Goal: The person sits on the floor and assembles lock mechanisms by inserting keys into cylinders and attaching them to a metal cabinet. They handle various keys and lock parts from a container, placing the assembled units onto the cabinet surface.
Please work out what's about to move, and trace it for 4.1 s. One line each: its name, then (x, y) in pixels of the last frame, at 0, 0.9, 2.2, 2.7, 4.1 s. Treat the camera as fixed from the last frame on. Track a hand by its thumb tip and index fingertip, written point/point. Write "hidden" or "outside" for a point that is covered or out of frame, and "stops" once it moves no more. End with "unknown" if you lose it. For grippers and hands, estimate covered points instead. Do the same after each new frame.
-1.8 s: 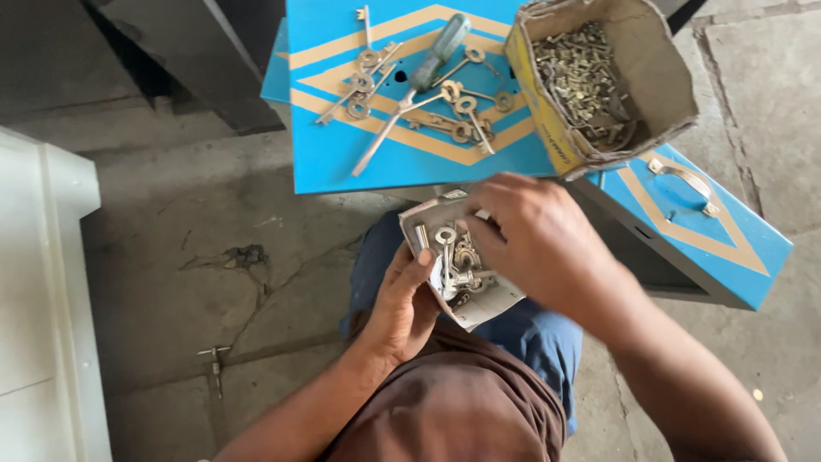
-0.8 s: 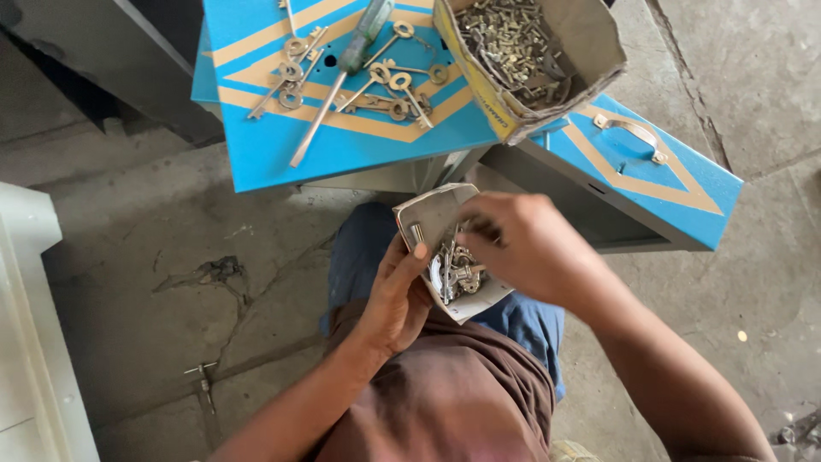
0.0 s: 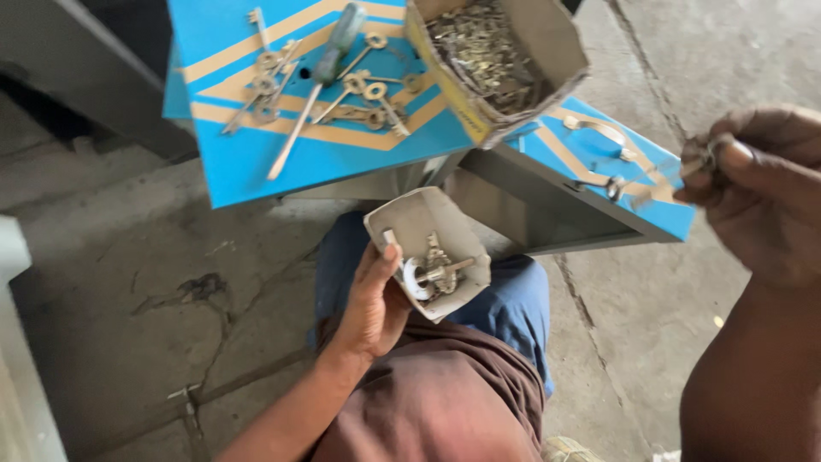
small cardboard box of keys and lock parts: (427, 254) (423, 252) (422, 252) (423, 252) (443, 260)
pair of keys on a ring: (661, 177) (610, 172) (592, 175) (588, 181) (434, 238)
left hand: (393, 248)/(403, 219) (387, 246)/(402, 223) (385, 248)/(398, 224) (386, 247)/(399, 224) (396, 247)/(424, 229)
right hand: (731, 144)/(712, 132) (652, 131)/(654, 146) (609, 167)/(636, 162) (614, 168)/(639, 170) (480, 214)/(482, 234)

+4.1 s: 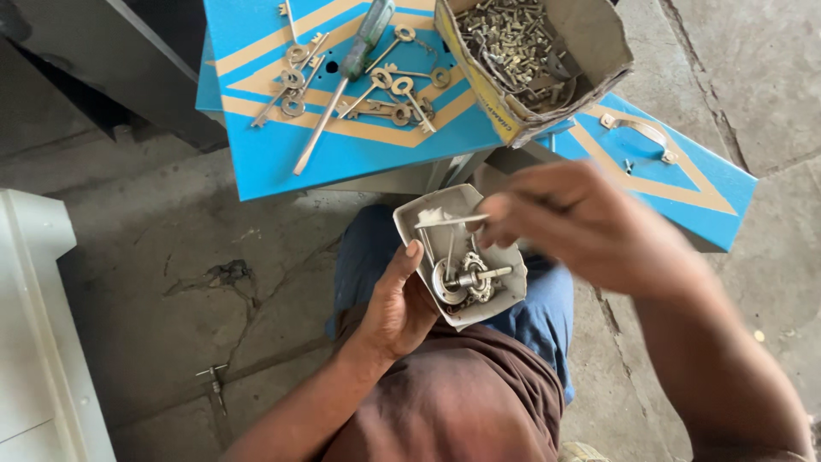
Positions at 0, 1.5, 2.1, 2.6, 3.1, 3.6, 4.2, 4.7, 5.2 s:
small cardboard box of keys and lock parts: (460, 259) (441, 239) (443, 244) (440, 243) (424, 241) hidden hidden (442, 261) (448, 257)
pair of keys on a ring: (452, 237) (434, 217) (439, 217) (435, 217) (423, 218) hidden hidden (443, 233) (445, 231)
pair of keys on a ring: hidden (582, 232) (534, 259) (611, 216) (682, 181) (657, 173) (626, 196) (639, 186) (632, 186)
left hand: (413, 244)/(442, 227) (399, 235)/(425, 214) (397, 237)/(429, 216) (397, 238)/(424, 217) (383, 238)/(412, 218) unknown
right hand: (501, 215)/(502, 235) (667, 189)/(653, 189) (540, 287)/(515, 235) (641, 202)/(624, 183) (680, 165)/(684, 146) (668, 185)/(658, 178) (639, 196)/(656, 193) (654, 187)/(651, 161) (651, 175)/(656, 158)

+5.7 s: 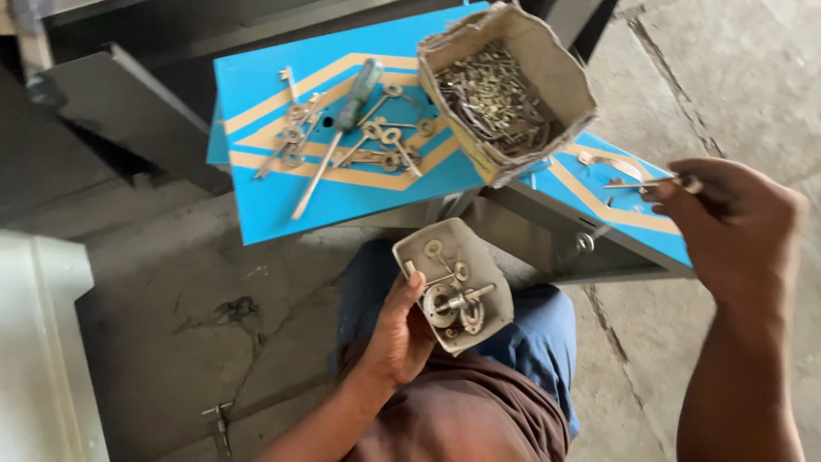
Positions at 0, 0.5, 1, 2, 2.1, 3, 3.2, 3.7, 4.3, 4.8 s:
small cardboard box of keys and lock parts: (453, 285) (438, 309) (356, 329) (373, 282) (371, 279) (350, 279) (319, 293) (269, 293) (257, 296) (245, 313)
bunch of long metal keys: (385, 139) (385, 139) (385, 139) (368, 149) (359, 144) (374, 277) hidden hidden hidden hidden
cluster of long metal keys: (294, 130) (294, 130) (294, 130) (294, 130) (294, 130) (294, 130) (294, 130) (271, 131) (239, 237) (250, 301)
pair of keys on a ring: (445, 262) (428, 281) (356, 296) hidden hidden hidden hidden hidden hidden hidden
pair of keys on a ring: (622, 205) (552, 258) (375, 341) (369, 263) (367, 260) hidden hidden hidden hidden hidden
left hand: (416, 276)/(434, 254) (394, 297)/(422, 264) (325, 329)/(362, 293) (342, 282)/(355, 252) (341, 283)/(352, 252) (325, 288)/(331, 255) (298, 299)/(303, 267) (229, 310)/(265, 268) (221, 308)/(256, 263) (217, 324)/(248, 289)
right hand: (668, 187)/(674, 175) (606, 255)/(603, 205) (358, 352)/(337, 315) (362, 129)/(375, 108) (365, 140)/(368, 121) (357, 162)/(337, 146) (296, 110)/(284, 87) (264, 139)/(292, 131) (268, 245)/(247, 241) (366, 286)/(350, 262)

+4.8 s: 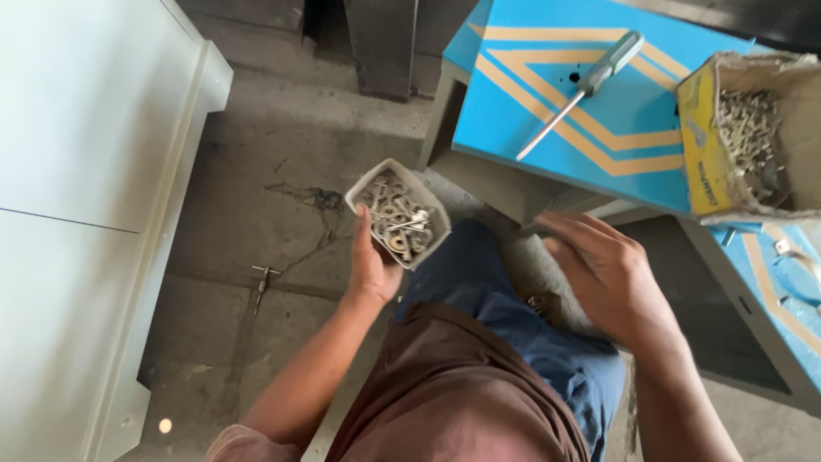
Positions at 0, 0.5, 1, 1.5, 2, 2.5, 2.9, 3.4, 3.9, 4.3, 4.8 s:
small cardboard box of keys and lock parts: (398, 213) (381, 242) (381, 264) stops
bunch of keys on a wire loop: hidden hidden hidden hidden hidden (549, 284) (582, 289) (583, 296) (585, 302) (586, 308) (604, 292)
left hand: (359, 210)/(387, 196) (356, 226)/(362, 229) (366, 272)/(334, 260) (481, 310)/(458, 263) (484, 300)/(460, 254) (488, 296)/(462, 251) (522, 281)/(522, 251) (519, 275)/(517, 262) (510, 284)/(508, 278) (537, 291)/(530, 281) (587, 296)/(581, 298)
right hand: (548, 244)/(541, 216) (596, 316)/(594, 305) (563, 319)/(569, 319) (575, 282)/(572, 285) (528, 280)/(533, 266) (543, 285)/(553, 268) (592, 294)/(598, 293) (566, 319)/(566, 312) (560, 319)/(561, 313) (587, 319)/(591, 314) (616, 308)/(619, 285)

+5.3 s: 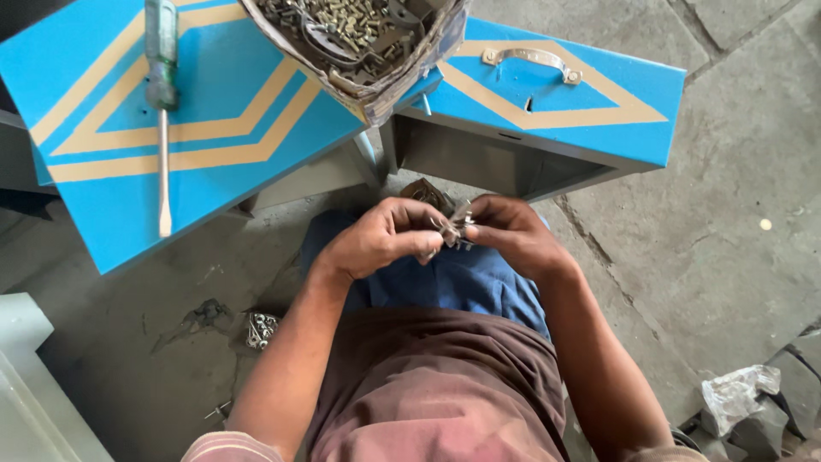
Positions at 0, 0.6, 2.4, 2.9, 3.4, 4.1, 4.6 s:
bunch of keys on a wire loop: (452, 231) (465, 252) (448, 184) hidden hidden (385, 241) (390, 227)
left hand: (437, 241)/(449, 239) (437, 262)/(454, 254) unknown
right hand: (470, 233)/(462, 224) (490, 241)/(484, 238) (443, 183)/(447, 182) unknown

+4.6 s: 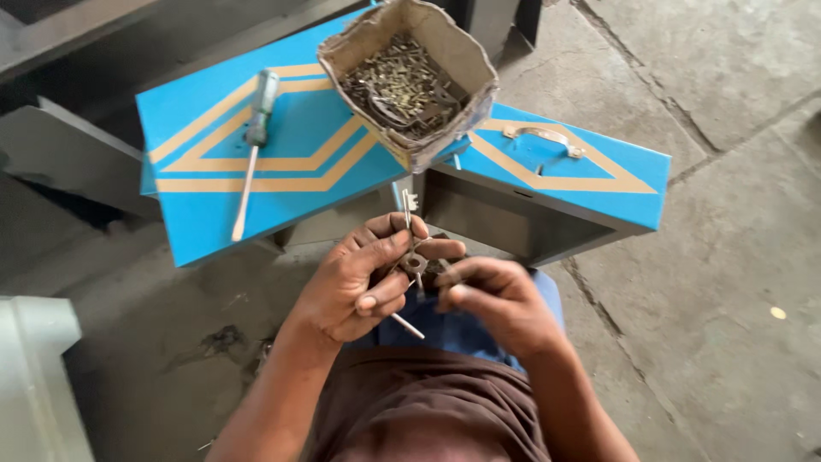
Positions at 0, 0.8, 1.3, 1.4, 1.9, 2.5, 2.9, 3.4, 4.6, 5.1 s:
bunch of keys on a wire loop: (413, 263) (416, 273) (429, 280) (434, 284) (448, 285) (471, 267) (475, 258) (479, 258) (467, 257) (482, 284)
left hand: (396, 229)/(416, 233) (414, 242)/(438, 240) (418, 232)/(456, 241) (428, 234)/(466, 250) (449, 254)/(467, 244) (432, 254)/(453, 246) (441, 278)/(442, 273) (436, 254)/(440, 259) (450, 255)/(457, 250) (449, 267)/(449, 273)
right hand: (455, 294)/(445, 284) (510, 263)/(499, 256) (507, 272)/(495, 265) (495, 270)/(479, 263) (470, 250)/(461, 261) (504, 231)/(496, 237) (514, 226)/(502, 226) (527, 234)/(508, 231) (496, 239)/(479, 232) (496, 262)/(487, 265)

